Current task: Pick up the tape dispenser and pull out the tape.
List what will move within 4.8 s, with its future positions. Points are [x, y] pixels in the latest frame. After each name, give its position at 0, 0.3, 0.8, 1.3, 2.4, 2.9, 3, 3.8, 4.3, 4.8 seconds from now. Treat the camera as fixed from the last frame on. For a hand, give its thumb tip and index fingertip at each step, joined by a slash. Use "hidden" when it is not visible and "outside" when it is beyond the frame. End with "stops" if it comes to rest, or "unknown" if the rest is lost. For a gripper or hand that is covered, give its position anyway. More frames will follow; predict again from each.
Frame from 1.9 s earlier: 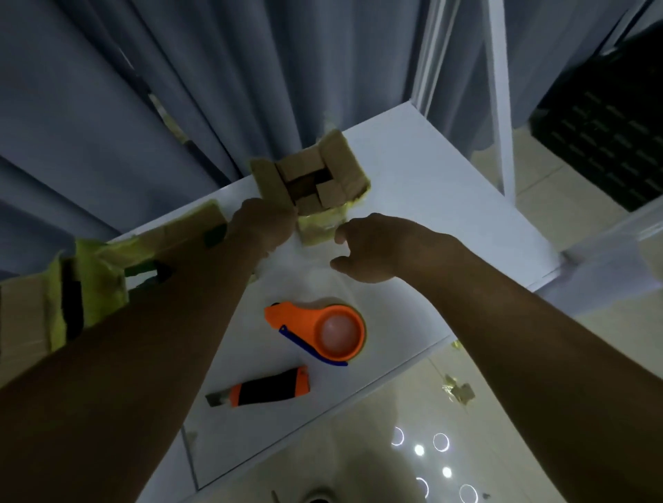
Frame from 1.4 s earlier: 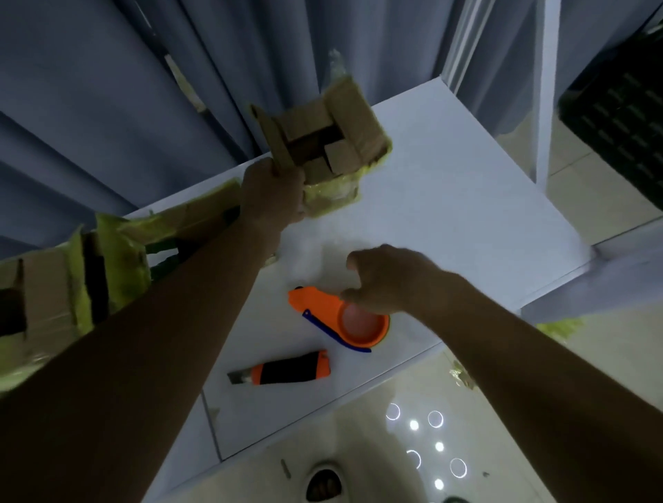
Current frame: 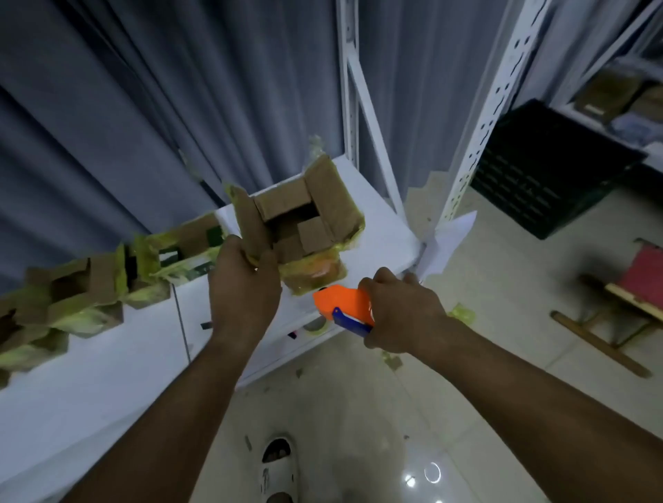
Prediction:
small cardboard box with yellow tape: [298, 228] outside hidden hidden hidden hidden hidden hidden hidden hidden
orange and blue tape dispenser: [354, 310] [477, 253] hidden hidden hidden hidden hidden hidden hidden hidden
left hand: [265, 236]/[264, 251] [65, 31]/[64, 94] unknown
right hand: [367, 337]/[364, 291] [528, 307]/[484, 218] unknown

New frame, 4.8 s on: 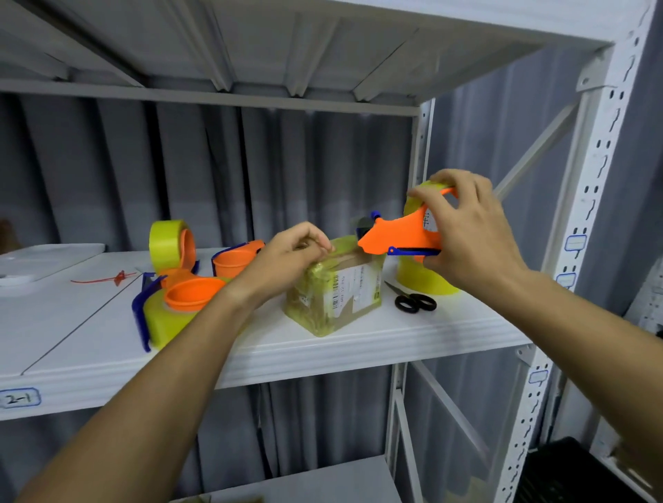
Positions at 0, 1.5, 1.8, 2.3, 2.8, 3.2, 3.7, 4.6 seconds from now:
small cardboard box with yellow tape: [336, 286] [349, 290] stops
orange and blue tape dispenser: [411, 228] [355, 218] [356, 219] [356, 219] [356, 219] [356, 221] [354, 221] [354, 208]
left hand: [323, 247]/[330, 249] [301, 226]/[309, 249] [304, 235]/[311, 243] [298, 223]/[310, 240] [298, 216]/[310, 240] [303, 232]/[299, 240] [297, 232]/[298, 235] [265, 162]/[293, 164]
right hand: [429, 259]/[418, 197] [382, 234]/[346, 182] [384, 234]/[347, 182] [384, 235]/[349, 183] [381, 237]/[348, 181] [383, 240]/[352, 187] [384, 240]/[355, 180] [367, 236]/[357, 167]

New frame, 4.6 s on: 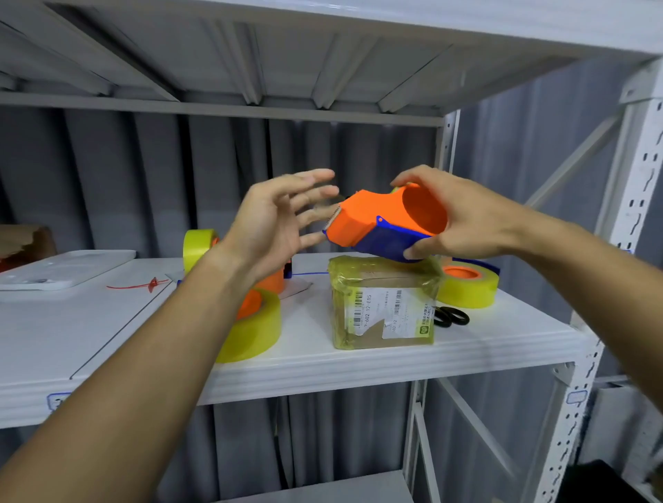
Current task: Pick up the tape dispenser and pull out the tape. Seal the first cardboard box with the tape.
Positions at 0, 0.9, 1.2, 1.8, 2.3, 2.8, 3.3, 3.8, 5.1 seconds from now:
orange and blue tape dispenser: [392, 222] [395, 206] [395, 219] [429, 215] [468, 234] [465, 247] [466, 240] [450, 254] [479, 284]
left hand: [308, 177]/[332, 178] [319, 204]/[327, 212] [320, 234]/[333, 234] [330, 228]/[338, 230] [334, 252]/[334, 263] [333, 265]/[321, 275] [380, 286]/[379, 265] [374, 271]/[354, 274] [387, 280]/[400, 249]
right hand: [406, 250]/[395, 181] [405, 169]/[408, 200] [406, 195]/[401, 202] [433, 183]/[430, 201] [476, 205]/[468, 218] [468, 220]/[461, 232] [468, 208]/[473, 226] [453, 220]/[448, 244] [480, 255]/[474, 266]

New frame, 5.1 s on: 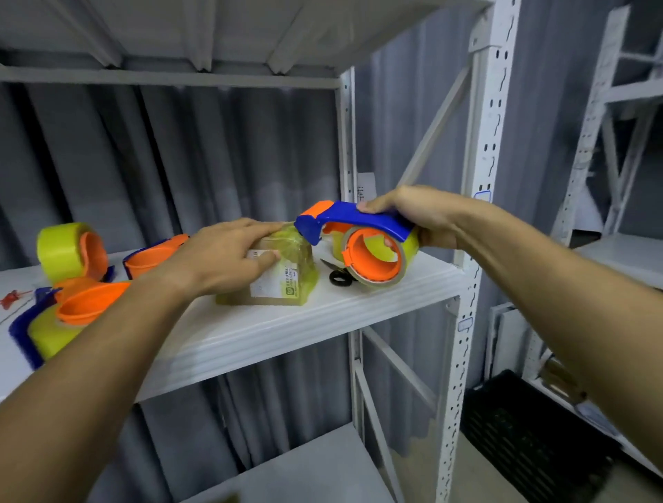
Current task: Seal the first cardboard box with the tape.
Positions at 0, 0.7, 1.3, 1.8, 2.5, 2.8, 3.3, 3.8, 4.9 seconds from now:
small cardboard box with yellow tape: [271, 269] [268, 265] [272, 267] [273, 266] [272, 261] [272, 265] [267, 269] [254, 268] [250, 267]
orange and blue tape dispenser: [363, 239] [389, 244] [360, 251] [377, 242] [370, 207] [352, 193] [328, 215] [322, 212] [277, 217]
left hand: [276, 249]/[287, 215] [295, 252]/[291, 223] [297, 245]/[308, 218] [313, 222]/[300, 238] [266, 241]/[253, 224] [254, 251]/[257, 226] [237, 261]/[240, 230] [235, 240]/[248, 233] [217, 227]/[231, 229]
right hand: [358, 211]/[358, 222] [367, 211]/[382, 228] [327, 235]/[348, 229] [341, 220]/[368, 215] [338, 169]/[372, 173] [322, 150]/[361, 162] [296, 175]/[328, 190] [292, 171]/[327, 192] [251, 175]/[275, 206]

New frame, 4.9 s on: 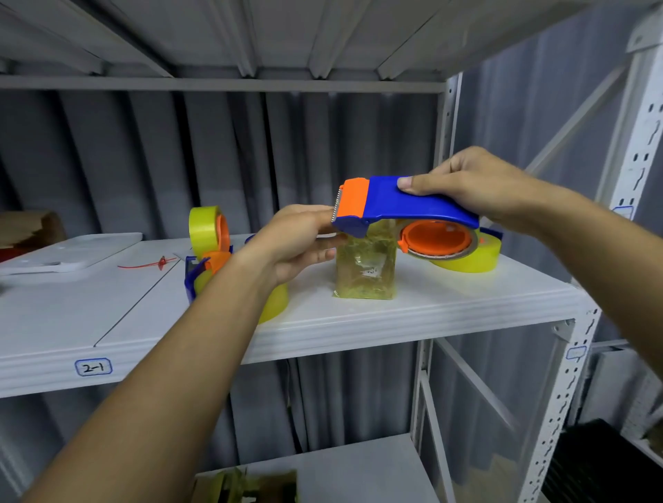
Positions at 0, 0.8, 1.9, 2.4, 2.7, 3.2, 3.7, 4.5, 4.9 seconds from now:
orange and blue tape dispenser: [412, 215] [446, 217] [461, 230] [460, 229] [458, 229] [457, 228] [460, 228] [483, 228] [491, 229]
left hand: [346, 219]/[358, 222] [314, 207]/[317, 215] [339, 230]/[333, 238] [354, 224]/[370, 219] [369, 237]/[372, 224] [379, 238]/[373, 230] [377, 236]/[372, 232] [404, 230]/[402, 225] [399, 231]/[397, 229]
right hand: [400, 174]/[407, 204] [435, 177]/[447, 211] [438, 193]/[459, 215] [439, 193]/[457, 214] [439, 194]/[459, 222] [439, 194]/[465, 221] [445, 199]/[485, 226] [455, 205]/[491, 222] [467, 205]/[506, 224]

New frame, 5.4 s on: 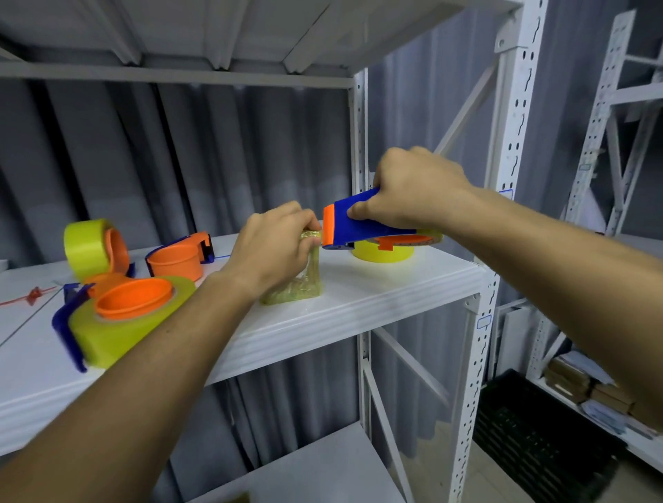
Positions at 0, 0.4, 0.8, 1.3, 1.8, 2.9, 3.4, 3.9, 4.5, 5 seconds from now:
small cardboard box with yellow tape: [294, 267] [295, 266] [297, 265] [297, 255] [289, 258] [297, 251] [308, 251] [283, 266] stops
orange and blue tape dispenser: [379, 221] [369, 232] [366, 223] [366, 212] [376, 210] [386, 207] [397, 207] [357, 218] [322, 215] [337, 222]
left hand: [318, 230]/[317, 224] [313, 235]/[314, 230] [319, 225]/[313, 236] [306, 225]/[296, 217] [254, 222]/[271, 229] [286, 246]/[306, 236] [325, 243]/[309, 226] [246, 240]/[266, 226] [256, 219]/[261, 219] [230, 223]/[234, 231]
right hand: [351, 203]/[386, 190] [355, 219]/[377, 214] [347, 208]/[375, 195] [352, 194]/[386, 196] [363, 189]/[395, 193] [362, 179]/[395, 201] [375, 176]/[407, 199] [342, 191]/[371, 216] [307, 188]/[334, 213] [323, 190]/[342, 213]

